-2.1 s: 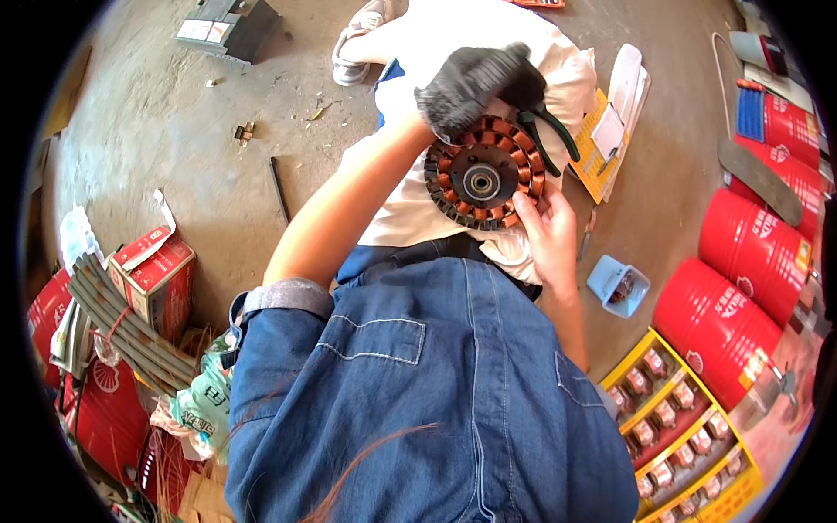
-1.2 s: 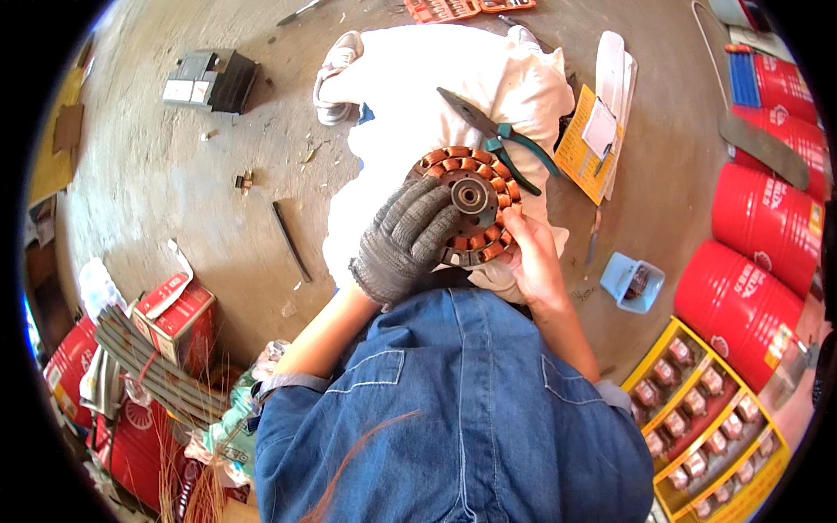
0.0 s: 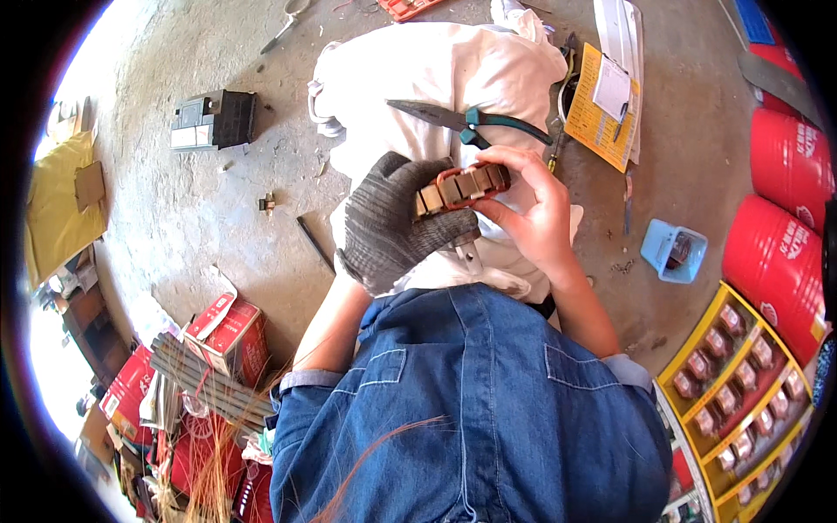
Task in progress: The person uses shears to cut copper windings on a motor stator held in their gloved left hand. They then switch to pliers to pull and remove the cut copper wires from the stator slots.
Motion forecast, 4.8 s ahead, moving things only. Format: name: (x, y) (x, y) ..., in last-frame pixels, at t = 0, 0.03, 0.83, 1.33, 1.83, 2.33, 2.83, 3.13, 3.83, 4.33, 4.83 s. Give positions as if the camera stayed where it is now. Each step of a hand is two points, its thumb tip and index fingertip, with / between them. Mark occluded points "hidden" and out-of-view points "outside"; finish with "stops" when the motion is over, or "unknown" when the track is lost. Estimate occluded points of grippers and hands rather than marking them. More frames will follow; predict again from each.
motor stator with copper windings: (455, 191) (459, 194) (464, 224) (444, 208) (426, 200) (433, 212) (448, 195) (459, 187) (465, 189) (468, 181) (469, 177)
orange-handled shears: hidden hidden hidden hidden (547, 213) (546, 214) (567, 226) (599, 258) (541, 303) (546, 294) (544, 270)
left hand: (472, 222)/(439, 157) (474, 225)/(446, 166) (454, 245)/(459, 192) (432, 242)/(454, 238) (423, 234)/(438, 225) (429, 240)/(434, 228) (444, 226)/(447, 200) (458, 216)/(463, 195) (464, 218)/(467, 203) (474, 214)/(469, 194) (485, 207)/(471, 187)
right hand: (473, 203)/(488, 155) (475, 206)/(490, 158) (480, 213)/(482, 184) (488, 227)/(491, 192) (540, 219)/(547, 223) (513, 211)/(518, 220) (563, 222)/(555, 234) (590, 272)/(581, 273) (534, 338)/(549, 332) (532, 322)/(548, 318) (526, 286)/(537, 279)

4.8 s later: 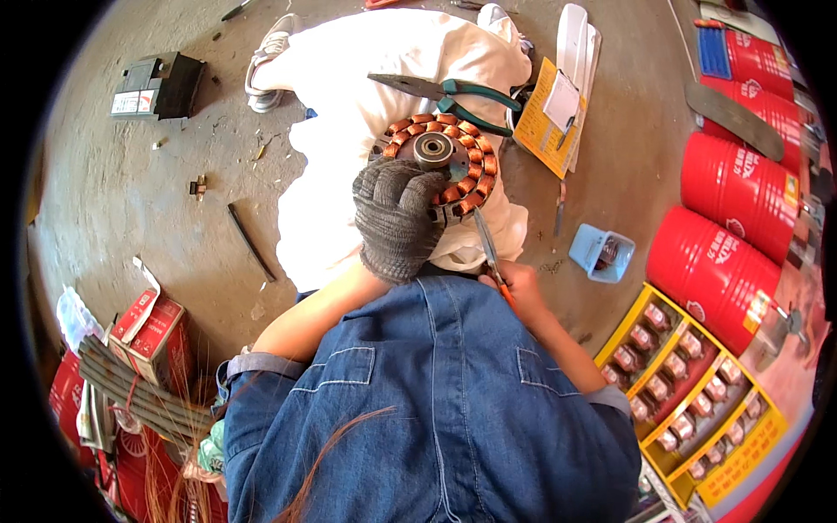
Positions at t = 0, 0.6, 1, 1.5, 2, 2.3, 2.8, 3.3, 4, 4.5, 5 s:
motor stator with copper windings: (437, 166) (438, 160) (438, 163) (440, 166) (440, 162) (441, 149) (436, 159) (440, 161) (443, 163) (438, 158) (436, 160)
orange-handled shears: (493, 264) (488, 248) (511, 267) (532, 279) (525, 277) (497, 235) (523, 264) (527, 271) (543, 276) (503, 259) (506, 260)
left hand: (447, 198)/(440, 175) (458, 192)/(438, 168) (457, 200)/(444, 172) (443, 204)/(444, 179) (449, 198)/(445, 171) (459, 174)/(431, 152) (459, 197)/(440, 169) (462, 202)/(448, 171) (468, 206)/(449, 173) (460, 199)/(444, 169) (455, 196)/(444, 170)
right hand: (475, 280)/(485, 273) (464, 266)/(486, 262) (506, 296)/(517, 298) (528, 295)/(547, 326) (502, 302)/(525, 312) (469, 242)/(488, 247) (518, 299)/(529, 292) (516, 307)/(537, 305) (524, 294)/(557, 312) (481, 254)/(500, 262) (482, 277)/(508, 274)

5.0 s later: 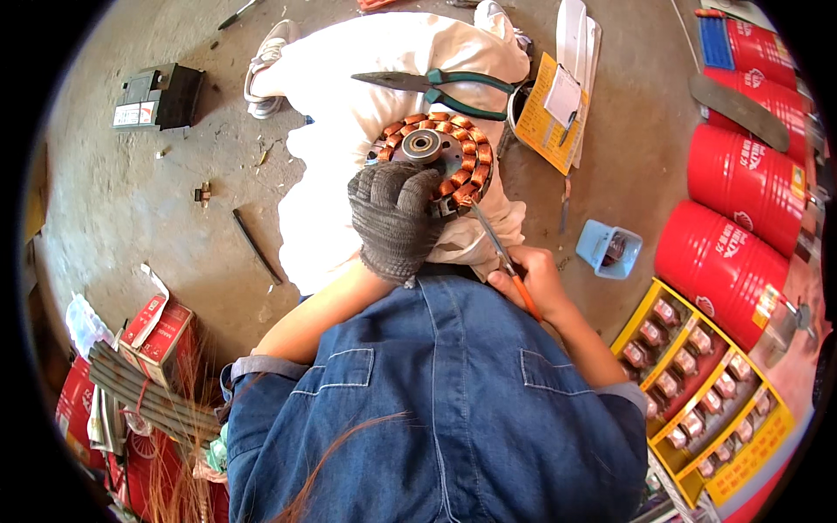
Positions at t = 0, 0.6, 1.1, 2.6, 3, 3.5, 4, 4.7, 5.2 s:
orange-handled shears: (506, 260) (536, 273) (516, 270) (528, 279) (542, 280) (552, 261) (548, 282) (522, 274) (544, 283)
left hand: (451, 197)/(438, 173) (454, 205)/(440, 175) (456, 198)/(437, 171) (447, 204)/(445, 178) (448, 207)/(448, 180) (450, 209)/(451, 183) (446, 210)/(447, 181) (449, 208)/(440, 176) (444, 213)/(445, 187)
right hand: (482, 277)/(510, 274) (521, 303)/(553, 313) (497, 284)/(521, 297) (519, 307)/(541, 320) (530, 290)/(561, 335) (546, 262)/(596, 331) (529, 298)/(566, 320) (499, 296)/(530, 294) (544, 309)/(568, 331)

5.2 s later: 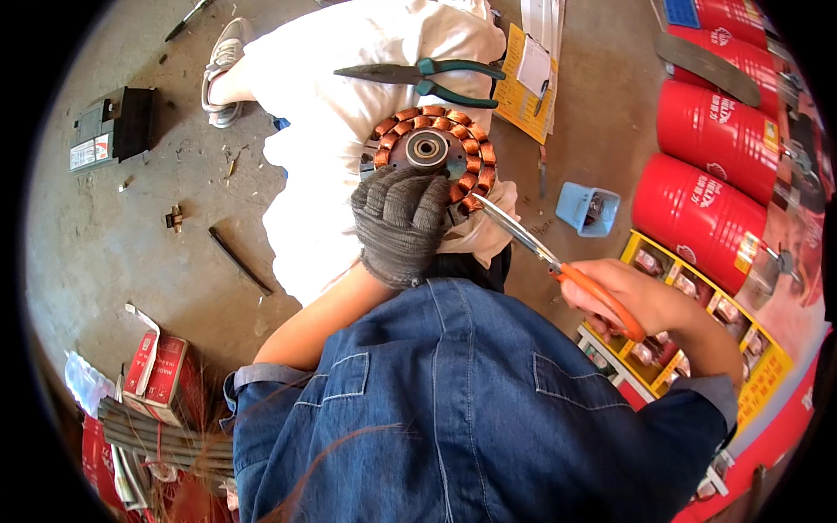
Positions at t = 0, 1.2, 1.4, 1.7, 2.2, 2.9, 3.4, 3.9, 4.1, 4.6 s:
orange-handled shears: (555, 265) (502, 253) (494, 248) (513, 259) (528, 263) (491, 240) (510, 252) (527, 263) (533, 270) (546, 267)
right hand: (559, 291)/(581, 307) (487, 254)/(501, 252) (473, 256)/(492, 245) (499, 291)/(525, 271) (511, 295)/(546, 280) (463, 250)/(483, 228) (500, 281)/(510, 265) (523, 301)/(537, 288) (527, 308)/(543, 299) (541, 286)/(567, 312)

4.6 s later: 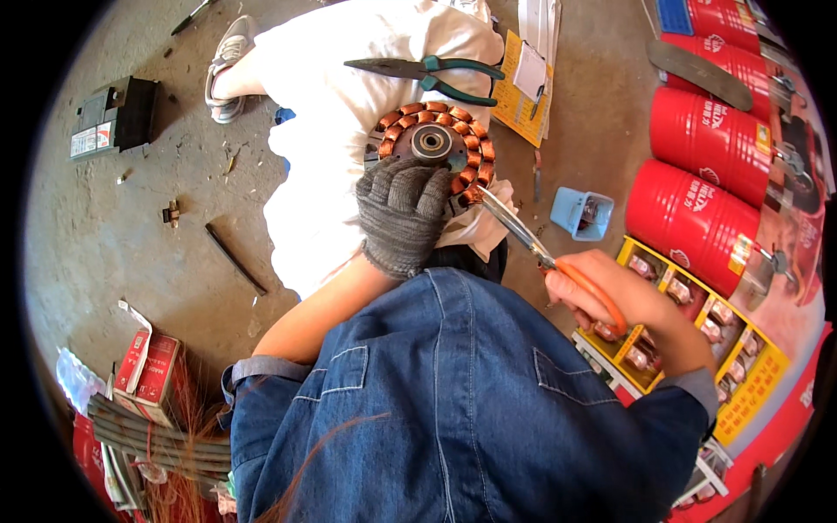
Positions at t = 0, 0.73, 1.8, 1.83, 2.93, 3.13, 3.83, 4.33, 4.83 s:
orange-handled shears: (545, 258) (529, 262) (544, 259) (544, 258) (547, 250) (544, 249) (502, 254) (496, 252) (496, 251)
left hand: (442, 195)/(446, 171) (440, 195)/(445, 175) (437, 200)/(446, 177) (439, 201)/(448, 178) (443, 205)/(451, 180) (439, 202)/(447, 179) (426, 198)/(439, 180) (419, 199)/(430, 179) (410, 179)/(423, 160)
right hand: (542, 274)/(567, 303) (519, 275)/(543, 285) (540, 271)/(573, 302) (541, 270)/(575, 305) (540, 262)/(587, 299) (536, 262)/(584, 283) (485, 259)/(504, 258) (476, 263)/(500, 259) (483, 267)/(503, 277)

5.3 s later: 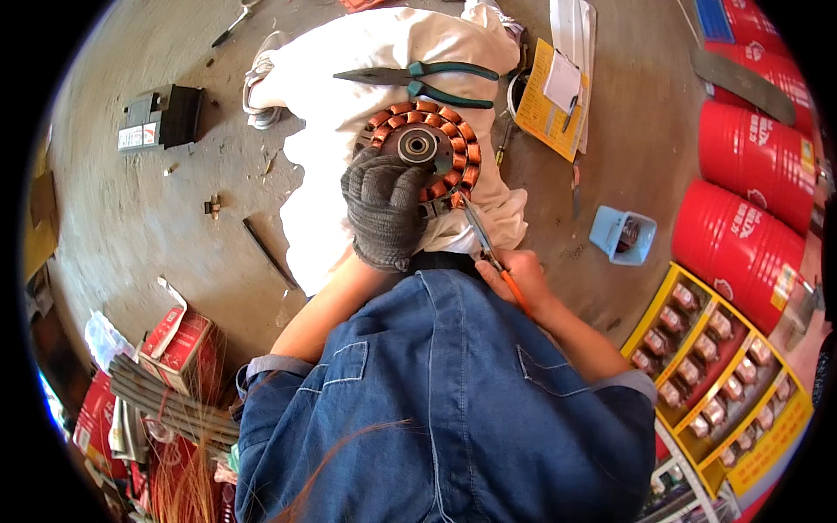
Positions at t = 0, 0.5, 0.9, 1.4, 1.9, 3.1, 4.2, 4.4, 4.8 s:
orange-handled shears: (492, 256) (501, 249) (537, 252) (536, 262) (540, 269) (497, 226) (520, 279) (521, 276) (527, 263)
left hand: (423, 192)/(426, 173) (426, 186)/(429, 166) (428, 193)/(431, 176) (431, 193)/(436, 178) (431, 195)/(436, 178) (449, 181)/(429, 159) (424, 196)/(427, 178) stops
right hand: (473, 265)/(490, 271) (481, 263)/(495, 268) (531, 266)/(561, 294) (531, 277)/(563, 309) (530, 289)/(561, 309) (471, 229)/(491, 234) (511, 332)/(541, 316) (510, 325)/(542, 315) (526, 278)/(552, 315)

